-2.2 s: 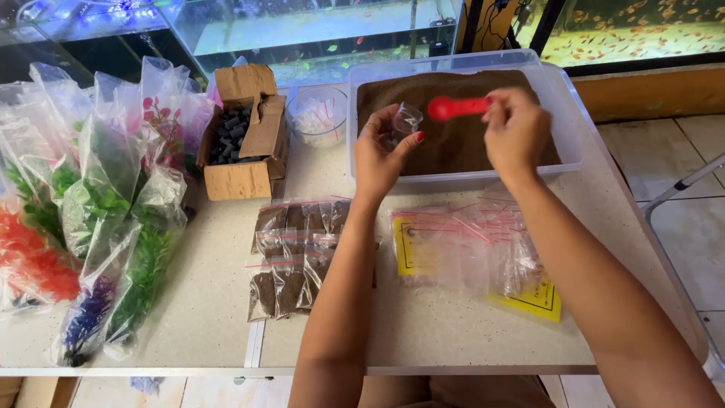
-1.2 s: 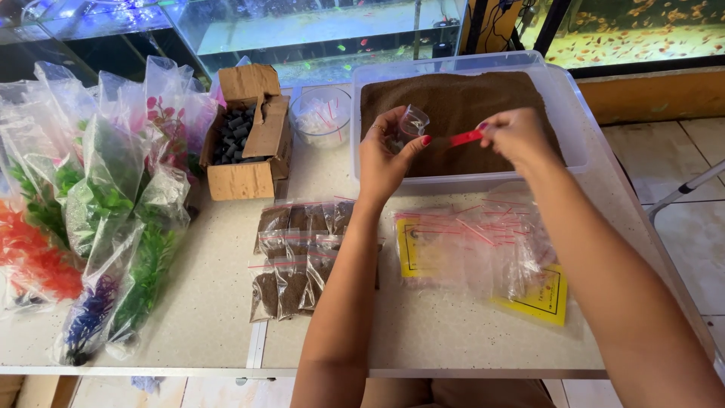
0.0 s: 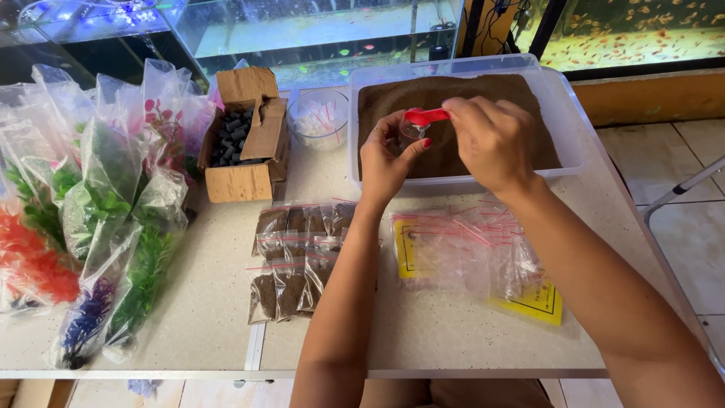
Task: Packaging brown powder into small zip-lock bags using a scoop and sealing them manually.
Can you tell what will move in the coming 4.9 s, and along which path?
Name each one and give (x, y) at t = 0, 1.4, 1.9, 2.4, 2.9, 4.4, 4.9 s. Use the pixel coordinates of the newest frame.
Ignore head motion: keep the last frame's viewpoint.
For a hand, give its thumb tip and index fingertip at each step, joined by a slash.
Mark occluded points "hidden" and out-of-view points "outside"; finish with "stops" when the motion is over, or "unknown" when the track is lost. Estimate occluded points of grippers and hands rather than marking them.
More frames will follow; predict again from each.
red plastic scoop: (433, 116) (452, 164) stops
small clear zip-lock bag: (408, 133) (483, 159) (457, 190) (454, 198) (450, 199) (449, 205) (446, 205)
left hand: (435, 141)/(409, 115) (499, 168)/(475, 128) (445, 174)/(442, 176) (439, 183)/(433, 181) (436, 181)/(434, 180) (451, 190)/(444, 182) (468, 220)/(460, 210)
right hand: (452, 106)/(445, 105) (466, 177)/(466, 166) (458, 198)/(456, 170) (472, 181)/(474, 175) (473, 177)/(471, 185) (456, 187)/(464, 191) (459, 185)/(464, 182)

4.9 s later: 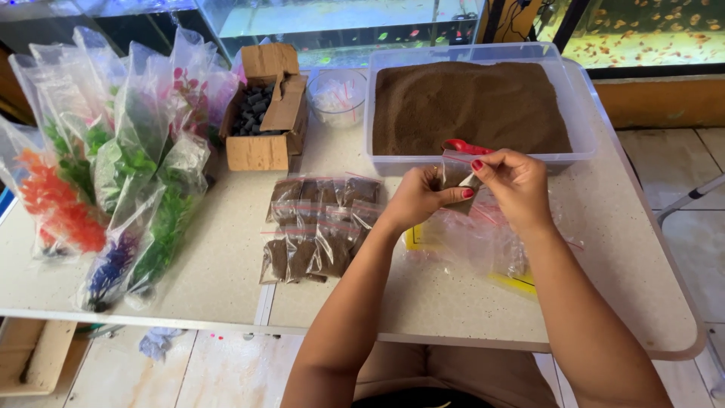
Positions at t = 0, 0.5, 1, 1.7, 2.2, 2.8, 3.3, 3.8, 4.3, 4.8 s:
small clear zip-lock bag: (458, 181) (429, 183) (362, 245) (365, 242) (355, 244) stops
small clear zip-lock bag: hidden hidden hidden hidden (447, 221) (457, 203) (463, 185) (451, 176) (445, 173) (462, 184)
left hand: (479, 199)/(471, 190) (452, 198)/(434, 194) (376, 266)/(351, 238) (404, 276)/(368, 226) (423, 269)/(399, 225) (453, 177)/(436, 196) (454, 190)/(449, 184) (429, 169)/(429, 171) (459, 189)/(442, 175) (466, 202)/(458, 192)
right hand: (472, 164)/(477, 161) (481, 161)/(483, 139) (482, 163)/(482, 150) (481, 187)/(472, 182) (452, 218)/(449, 205) (462, 204)/(461, 199) (476, 169)/(471, 166) (487, 172)/(486, 153) (463, 183)/(471, 183) (451, 185)/(462, 193)

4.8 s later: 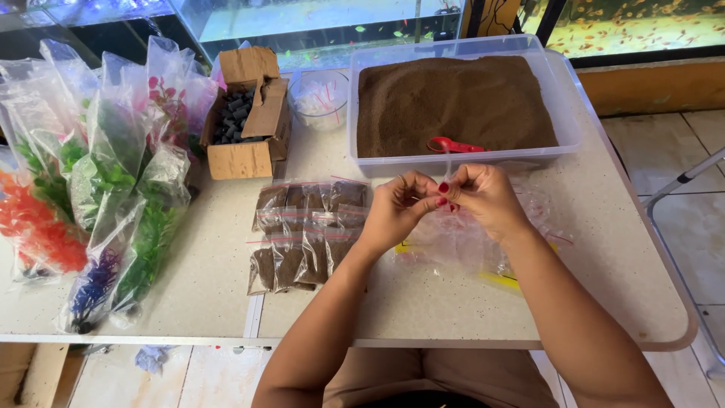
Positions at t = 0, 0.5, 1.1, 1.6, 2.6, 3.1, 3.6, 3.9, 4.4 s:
small clear zip-lock bag: (446, 184) (448, 176) (436, 169) (436, 163) (437, 190) (438, 194) (428, 192) stops
left hand: (450, 202)/(442, 192) (447, 204)/(445, 189) (435, 191)/(432, 182) (426, 191)/(430, 189) (432, 212)/(432, 167) (453, 233)/(444, 163) (440, 210)/(429, 164) stops
right hand: (435, 185)/(447, 193) (434, 186)/(447, 189) (432, 187)/(442, 187) (451, 184)/(448, 161) (445, 170)/(441, 181) (444, 182)/(440, 189) (437, 189)/(436, 161) (436, 196)/(438, 164) (433, 189)/(434, 169)

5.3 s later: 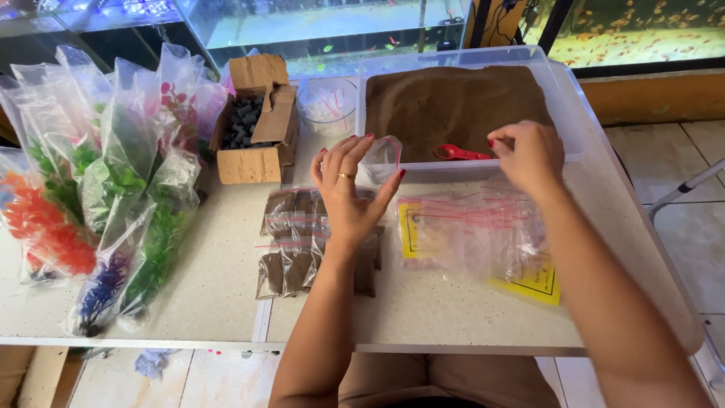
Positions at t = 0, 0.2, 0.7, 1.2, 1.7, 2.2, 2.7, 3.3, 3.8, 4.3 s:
red plastic scoop: (461, 153) (460, 153) (459, 148) (429, 118) (427, 145) (463, 134) (459, 145) (472, 131) (471, 105) (450, 110)
small clear zip-lock bag: (379, 161) (379, 161) (376, 159) (373, 159) (382, 159) (416, 114) (427, 122) (424, 123) stops
left hand: (403, 170)/(373, 139) (401, 169)/(370, 139) (398, 168)/(368, 137) (395, 166)/(365, 136) (402, 168)/(374, 137) (436, 119)/(415, 84) (438, 132)/(432, 103) (441, 137)/(427, 105) (441, 142)/(435, 111) (442, 139)/(435, 107)
right hand: (494, 145)/(492, 139) (486, 154)/(486, 151) (484, 146)/(481, 146) (453, 119)/(448, 116) (453, 131)/(439, 136) (480, 128)/(474, 122) (474, 137)/(464, 137) (497, 118)/(492, 115) (504, 91)/(494, 91) (471, 92)/(463, 96)

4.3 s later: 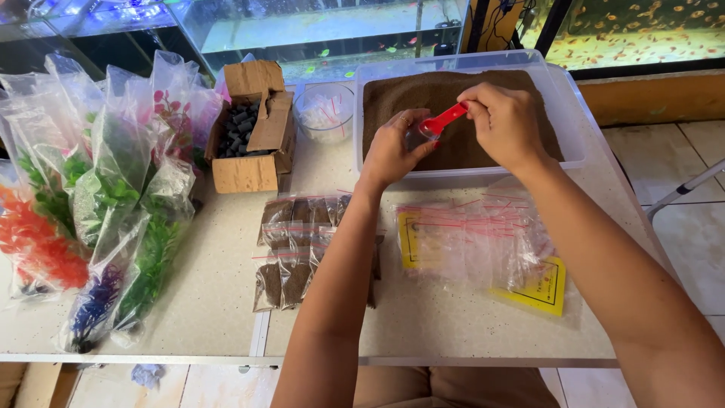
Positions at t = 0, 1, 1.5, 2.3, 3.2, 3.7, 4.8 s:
red plastic scoop: (444, 119) (452, 154) (471, 132) (443, 116) (447, 144) (450, 156) (457, 109)
right hand: (466, 98)/(458, 102) (463, 145)/(457, 144) (502, 118)/(497, 111) (466, 96)/(456, 101) (467, 138)/(459, 134) (459, 148)/(454, 145) (490, 92)/(481, 92)

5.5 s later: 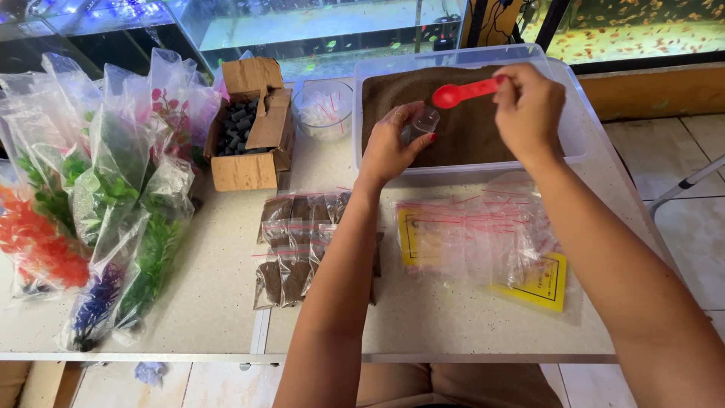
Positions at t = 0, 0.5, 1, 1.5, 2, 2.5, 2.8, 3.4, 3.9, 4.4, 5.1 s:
red plastic scoop: (464, 92) (450, 150) (466, 140) (468, 98) (436, 113) (476, 139) (471, 153) (455, 154) (475, 159) stops
small clear zip-lock bag: (420, 124) (418, 124) (417, 124) (419, 126) (414, 129) (411, 115) (407, 113) (415, 110) (448, 160) (461, 196) (455, 194)
left hand: (433, 137)/(422, 109) (433, 136)/(420, 111) (433, 137)/(419, 112) (431, 138)/(422, 107) (433, 137)/(422, 106) (429, 125)/(414, 99) (421, 121)/(407, 96) (438, 116)/(420, 87) (467, 159)/(441, 136) (452, 177)/(449, 168) (441, 175)/(439, 175)
right hand: (501, 80)/(493, 80) (467, 144)/(457, 144) (491, 128)/(485, 125) (504, 87)/(493, 85) (456, 95)/(445, 89) (507, 130)/(503, 120) (492, 150)/(492, 145) (460, 138)/(473, 147) (442, 190)/(440, 159) (446, 217)/(442, 196) (475, 179)/(477, 174)

